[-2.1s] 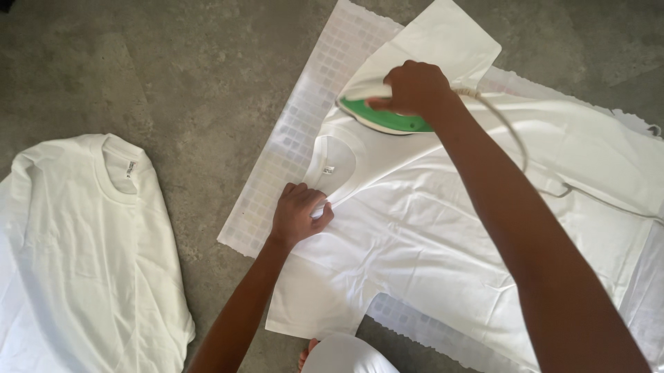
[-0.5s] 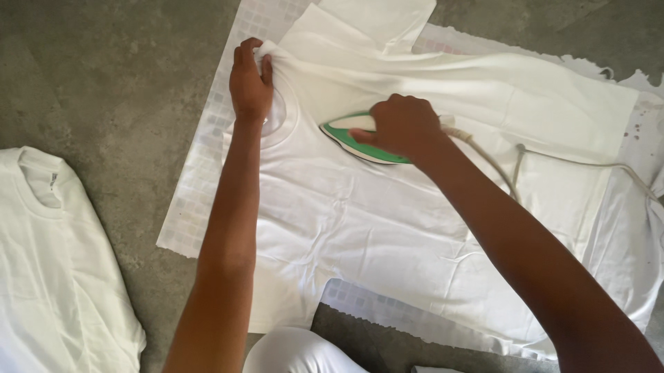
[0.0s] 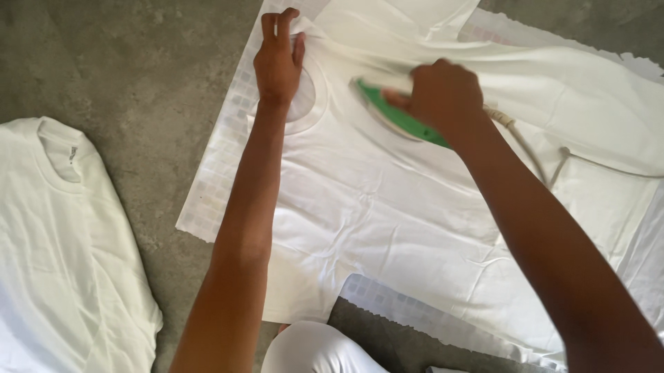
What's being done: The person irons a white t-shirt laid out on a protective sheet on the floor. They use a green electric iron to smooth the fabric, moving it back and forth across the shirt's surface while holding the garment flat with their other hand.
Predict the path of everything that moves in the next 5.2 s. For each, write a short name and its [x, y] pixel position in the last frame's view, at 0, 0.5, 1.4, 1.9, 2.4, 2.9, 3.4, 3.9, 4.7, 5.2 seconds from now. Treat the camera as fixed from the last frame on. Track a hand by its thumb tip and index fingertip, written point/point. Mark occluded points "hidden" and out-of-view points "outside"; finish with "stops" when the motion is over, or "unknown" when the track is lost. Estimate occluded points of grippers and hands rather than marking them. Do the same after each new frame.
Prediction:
green and white electric iron: [413, 112] [432, 172] [602, 221] [597, 242] [559, 267] [525, 303] [564, 327] [498, 311] [401, 208] [357, 220]
white short-sleeved t-shirt: [431, 171] [435, 159] [456, 178] stops
left hand: [296, 35]/[294, 14] [296, 39]/[302, 21] [345, 183]/[333, 144] [342, 181]/[330, 140] [344, 179]/[329, 135] [313, 245]/[311, 205] [307, 251]/[292, 222] [302, 258]/[286, 227] [287, 264]/[271, 237] [288, 266]/[270, 248]
right hand: [380, 97]/[421, 99] [410, 179]/[443, 176] [572, 218]/[594, 208] [563, 243]/[584, 232] [531, 265]/[554, 249] [506, 310]/[529, 286] [540, 339]/[558, 317] [472, 314]/[498, 302] [367, 200]/[406, 202] [327, 213]/[373, 207]

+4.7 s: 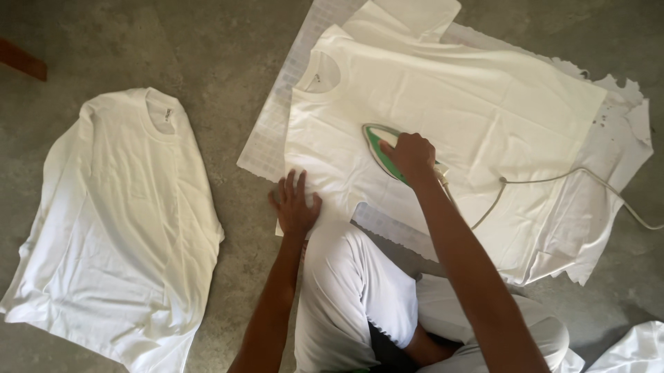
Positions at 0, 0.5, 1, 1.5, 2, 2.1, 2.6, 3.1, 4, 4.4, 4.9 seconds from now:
green and white electric iron: [396, 153] [366, 161] [398, 199] [336, 132] [349, 136] [353, 153] [443, 153] [489, 157] [483, 201] [478, 191] [433, 176]
left hand: [313, 194]/[304, 172] [315, 195]/[303, 180] [315, 195]/[303, 177] [315, 197]/[305, 176] [315, 197]/[303, 177] [315, 196]/[304, 177] [316, 196]/[306, 177] [316, 196]/[306, 176] [308, 146]/[294, 137] [313, 94]/[305, 85] [337, 73]/[319, 51]
right hand: [373, 144]/[401, 152] [346, 153]/[377, 154] [376, 193]/[405, 198] [313, 126]/[343, 128] [327, 132]/[355, 132] [330, 152]/[357, 146] [425, 138]/[450, 148] [477, 135]/[501, 148] [467, 195]/[485, 195] [462, 188]/[482, 191] [425, 171]/[447, 177]

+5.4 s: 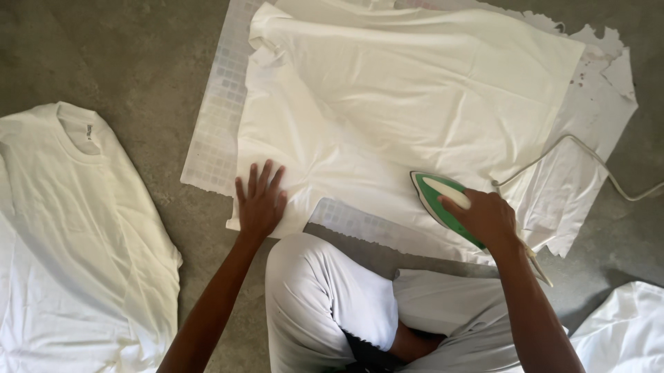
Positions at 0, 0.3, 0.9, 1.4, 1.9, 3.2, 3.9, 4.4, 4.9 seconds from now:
green and white electric iron: [453, 207] [436, 180] [427, 187] [443, 207] [484, 235] [492, 157] [367, 147] [280, 138] [291, 133]
left hand: [283, 193]/[284, 170] [277, 204]/[273, 180] [278, 211]/[269, 186] [276, 215]/[267, 188] [278, 216]/[266, 187] [272, 214]/[263, 189] [268, 215]/[258, 189] stops
right hand: [434, 198]/[460, 209] [414, 180]/[437, 178] [409, 190]/[429, 183] [427, 216]/[447, 210] [467, 245]/[485, 238] [485, 134]/[504, 154] [340, 149]/[372, 142] [249, 137]/[288, 125] [262, 130]/[300, 121]

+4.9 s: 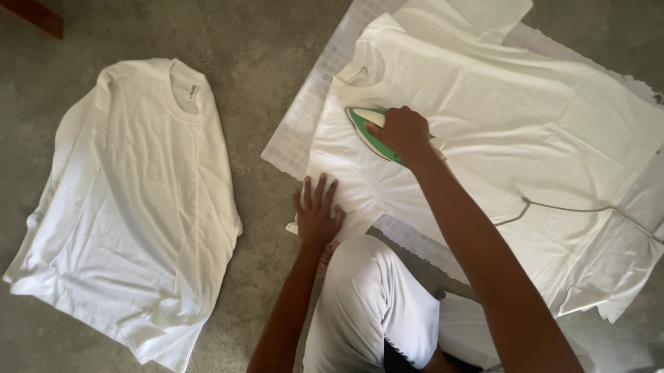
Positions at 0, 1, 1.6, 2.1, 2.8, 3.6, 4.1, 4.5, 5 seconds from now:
green and white electric iron: [385, 135] [530, 232] [537, 265] [590, 171] [604, 135] [454, 155] [409, 82] [409, 93] [371, 100]
left hand: [337, 206]/[337, 180] [339, 208]/[339, 180] [341, 207]/[340, 178] [344, 205]/[342, 180] [342, 204]/[338, 179] [336, 212]/[335, 185] [350, 163]/[350, 137] stops
right hand: [361, 125]/[394, 125] [513, 231]/[529, 231] [517, 273]/[533, 270] [584, 147]/[602, 172] [600, 109]/[623, 133] [435, 146]/[459, 147] [394, 59]/[424, 67] [386, 75]/[418, 76] [349, 96]/[377, 92]

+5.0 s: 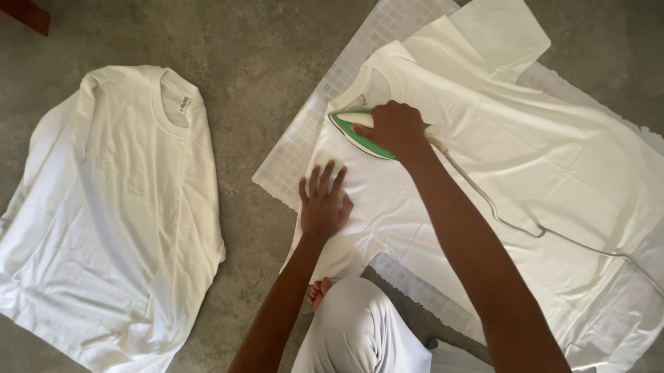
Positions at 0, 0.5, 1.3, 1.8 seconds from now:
green and white electric iron: [373, 133] [381, 135] [398, 85] [452, 185]
right hand: [350, 127]/[380, 123] [356, 125]/[391, 122] [385, 59]/[415, 66] [435, 176]/[457, 180]

